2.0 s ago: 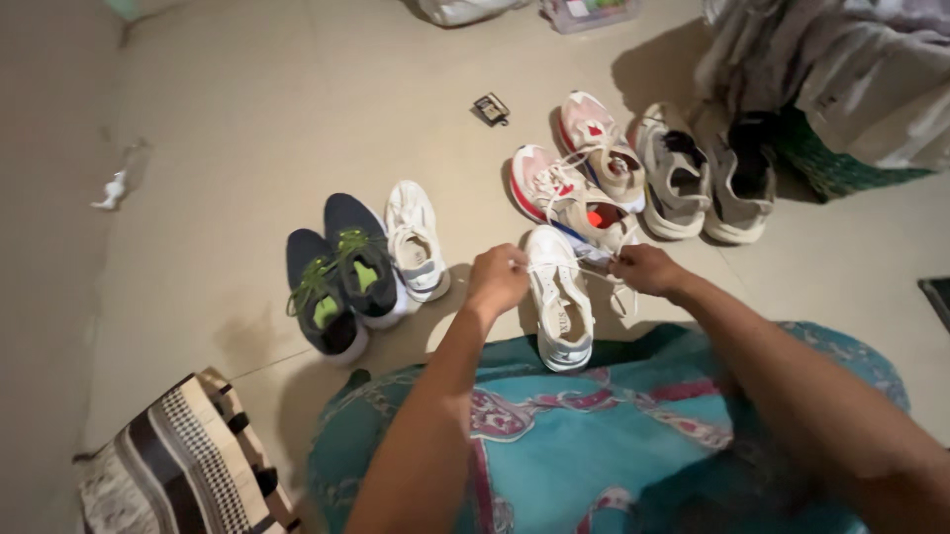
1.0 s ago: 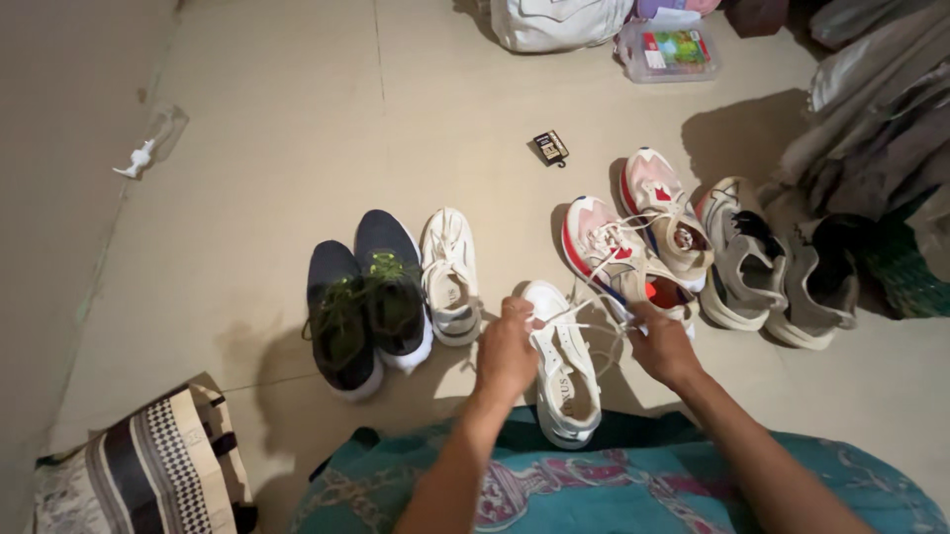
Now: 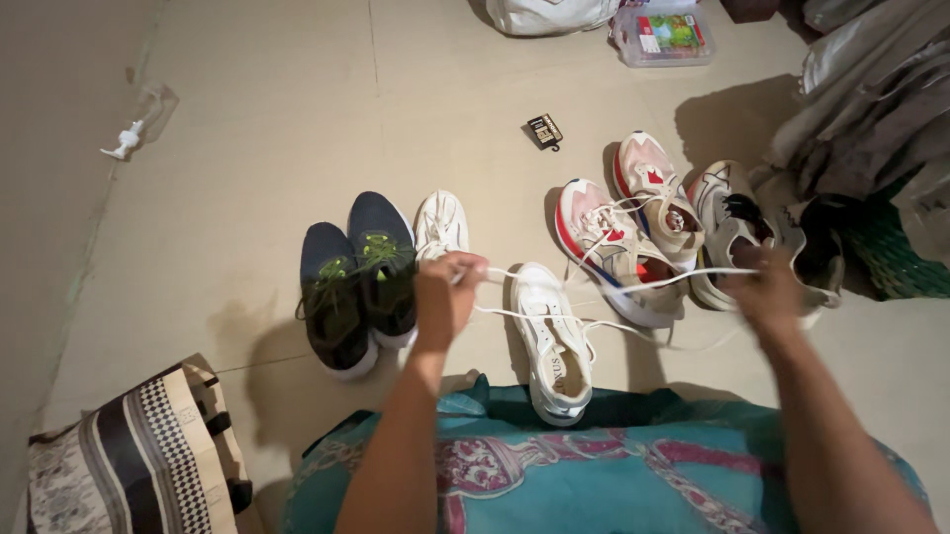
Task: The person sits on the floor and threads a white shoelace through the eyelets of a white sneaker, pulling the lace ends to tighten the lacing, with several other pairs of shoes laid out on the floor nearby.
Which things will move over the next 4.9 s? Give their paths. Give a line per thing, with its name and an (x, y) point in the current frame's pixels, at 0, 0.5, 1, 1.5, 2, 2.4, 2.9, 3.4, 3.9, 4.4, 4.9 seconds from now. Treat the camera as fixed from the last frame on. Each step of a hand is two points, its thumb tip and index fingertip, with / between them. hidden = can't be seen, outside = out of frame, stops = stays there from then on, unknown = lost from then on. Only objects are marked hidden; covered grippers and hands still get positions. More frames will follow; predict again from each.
white sneaker: (551, 343) (551, 343) (551, 343) (551, 343) (557, 345) (559, 364) (559, 369) stops
white shoelace: (609, 294) (587, 271) (584, 307) (629, 319) (632, 320) (637, 324) stops
left hand: (481, 267)/(485, 264) (522, 279)/(524, 276) (560, 305)/(564, 303) (564, 318)/(564, 313) (560, 341)/(552, 311) (567, 356)/(558, 346) (567, 365)/(562, 349) (564, 364)/(559, 350) (565, 354)/(566, 349) (570, 348)/(569, 348) (557, 346)/(556, 344)
right hand: (730, 272)/(749, 245) (664, 264)/(653, 268) (598, 304)/(591, 297) (571, 331)/(569, 312) (581, 336)/(580, 338) (581, 360)/(577, 363) (588, 344)/(584, 334) (584, 351)/(579, 343) (584, 348)/(582, 340) (578, 346)/(583, 339) (571, 369)/(586, 346)

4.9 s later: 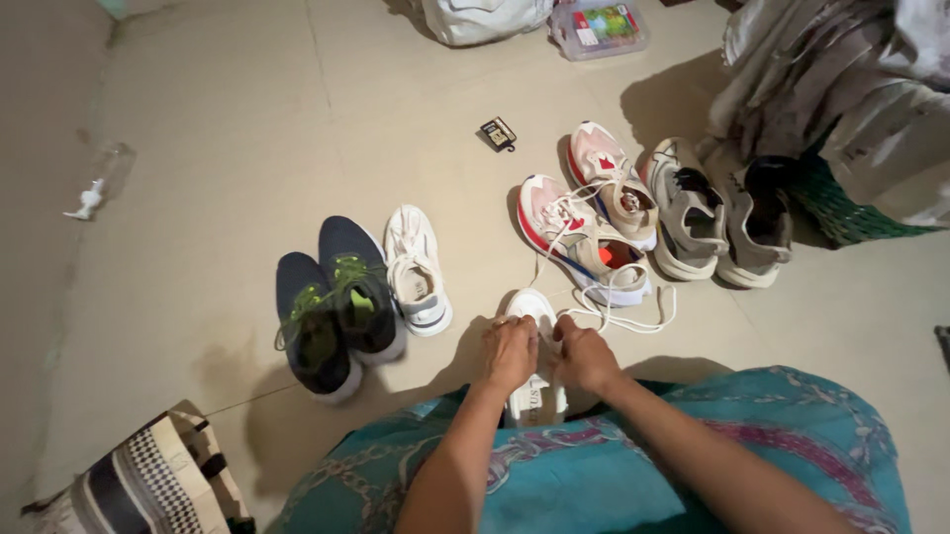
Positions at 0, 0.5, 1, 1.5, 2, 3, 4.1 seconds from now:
white shoelace: (606, 311) (601, 311) (606, 309) (594, 309) (596, 308) (592, 308) (574, 311)
left hand: (532, 338)/(531, 336) (488, 319)/(488, 317) (523, 327)/(522, 317) (479, 315)/(471, 303) (519, 319)/(521, 312) (533, 331)/(537, 321) (522, 331)/(518, 315)
right hand: (548, 358)/(559, 334) (554, 332)/(547, 319) (557, 334)/(549, 321) (551, 335)/(544, 322) (552, 339)/(553, 320) (560, 346)/(550, 331) (555, 344)/(550, 330)

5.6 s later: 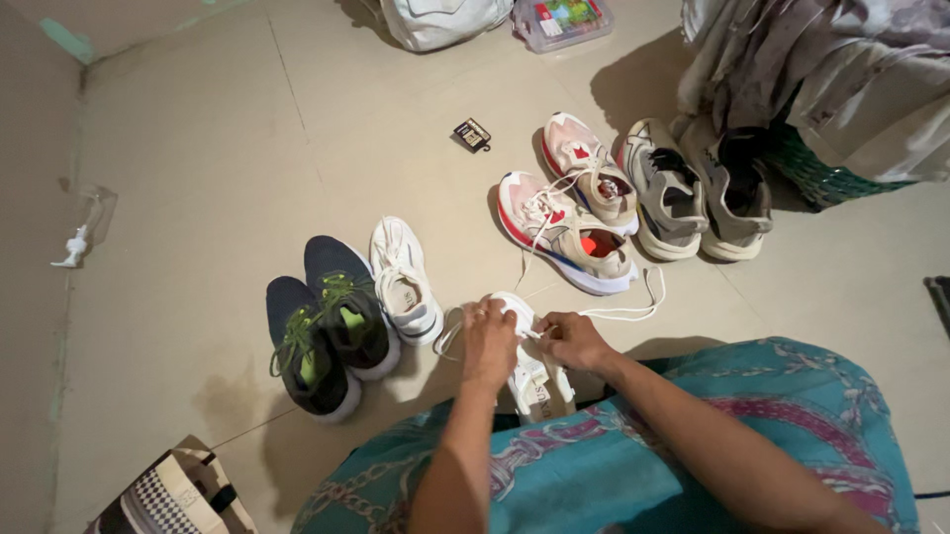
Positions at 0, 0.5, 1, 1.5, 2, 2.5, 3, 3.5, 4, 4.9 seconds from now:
white shoelace: (537, 335) (544, 324) (537, 315) (544, 320) (542, 296) (536, 293) (504, 308) (546, 303) (546, 303) (545, 295)
left hand: (517, 337)/(511, 316) (508, 326)/(514, 317) (490, 280)/(497, 263) (469, 274)/(479, 262) (542, 329)/(541, 308) (537, 338)/(536, 334) (462, 303)/(458, 291) (500, 301)/(505, 275) (523, 312)/(519, 282) (551, 314)/(557, 303)
right hand: (542, 344)/(540, 335) (555, 320)/(570, 326) (569, 270)/(558, 290) (604, 245)/(602, 218) (555, 330)/(549, 304) (547, 349)/(556, 310) (559, 344)/(557, 315) (600, 320)/(599, 318) (585, 358)/(582, 347) (571, 289)/(564, 296)

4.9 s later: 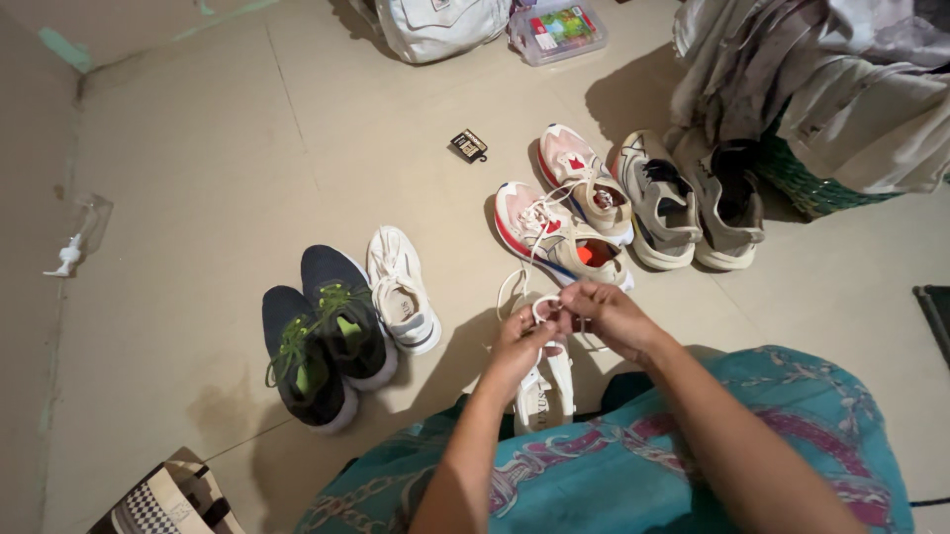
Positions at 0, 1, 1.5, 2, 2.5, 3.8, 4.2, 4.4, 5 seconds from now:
white shoelace: (543, 303) (545, 317) (529, 314) (542, 310) (536, 317) (513, 315) (487, 296) (473, 307) (510, 309)
left hand: (550, 322)/(556, 311) (526, 326)/(530, 327) (471, 302)/(471, 302) (514, 315)/(512, 309) (527, 319)/(525, 309) (477, 311)/(470, 306) (436, 302)/(448, 301) (415, 301)/(415, 297) (487, 308)/(497, 308)
right hand: (570, 296)/(563, 304) (540, 324)/(535, 347) (575, 312)/(580, 333) (570, 298)/(562, 301) (542, 327)/(530, 336) (555, 315)/(564, 332) (560, 309)/(563, 329) (551, 313)/(559, 333) (547, 325)/(545, 329)

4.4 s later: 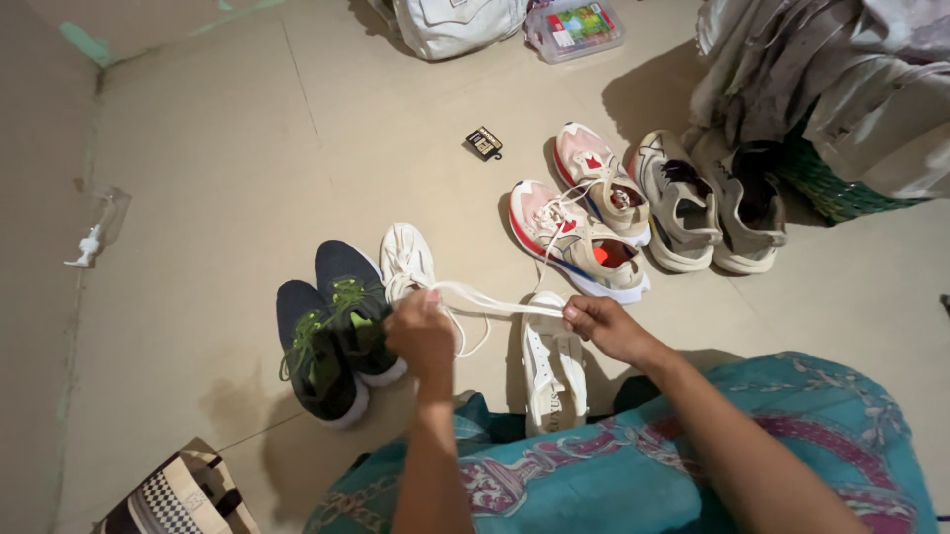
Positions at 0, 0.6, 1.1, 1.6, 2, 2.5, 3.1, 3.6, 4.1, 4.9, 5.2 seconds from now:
white shoelace: (487, 303) (524, 306) (482, 328) (527, 311) (527, 313) (491, 315) (551, 297) (573, 308) (563, 304) stops
left hand: (429, 295)/(428, 291) (501, 304)/(511, 305) (530, 302)/(540, 317) (508, 295)/(519, 297) (509, 294)/(520, 297) (544, 323)/(538, 334) (482, 294)/(498, 293) (498, 300)/(514, 302) (527, 313)/(540, 319) (483, 309)/(500, 310) (540, 318)/(552, 321)
right hand: (566, 311)/(573, 330) (561, 322)/(558, 326) (564, 342)/(557, 340) (552, 340)/(554, 324) (551, 336)/(553, 326) (548, 333)/(550, 336) (627, 277)/(637, 267) (625, 300)/(630, 311) (575, 329)/(572, 320) (635, 310)/(637, 311) (563, 338)/(551, 320)

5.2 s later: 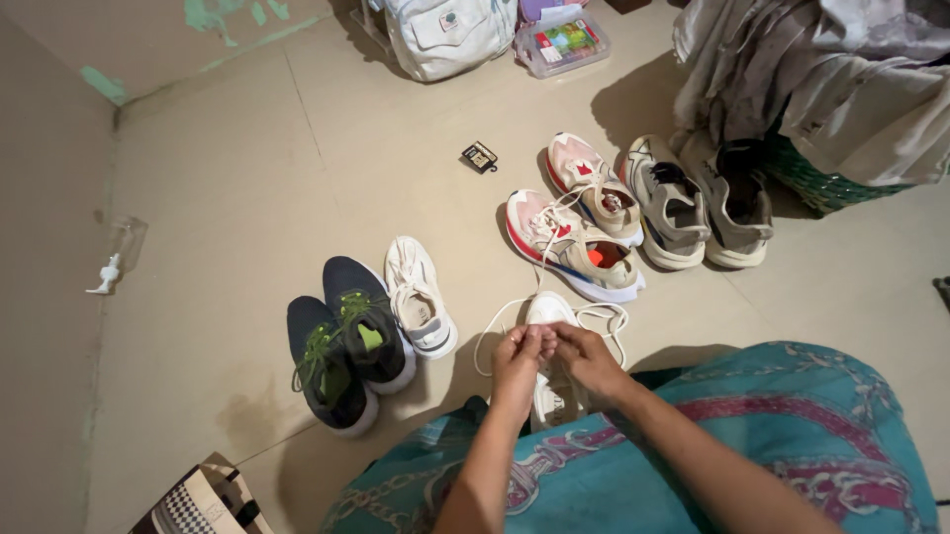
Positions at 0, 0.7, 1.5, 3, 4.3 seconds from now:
white shoelace: (558, 320) (553, 318) (540, 331) (540, 334) (530, 314)
left hand: (533, 328)/(546, 331) (537, 364)/(530, 341) (524, 351)/(526, 342) (528, 339)/(524, 336) (517, 330)/(516, 328)
right hand: (557, 346)/(545, 330) (566, 328)/(565, 322) (546, 348)/(545, 343) (552, 362)/(576, 328) (551, 368)/(574, 335)

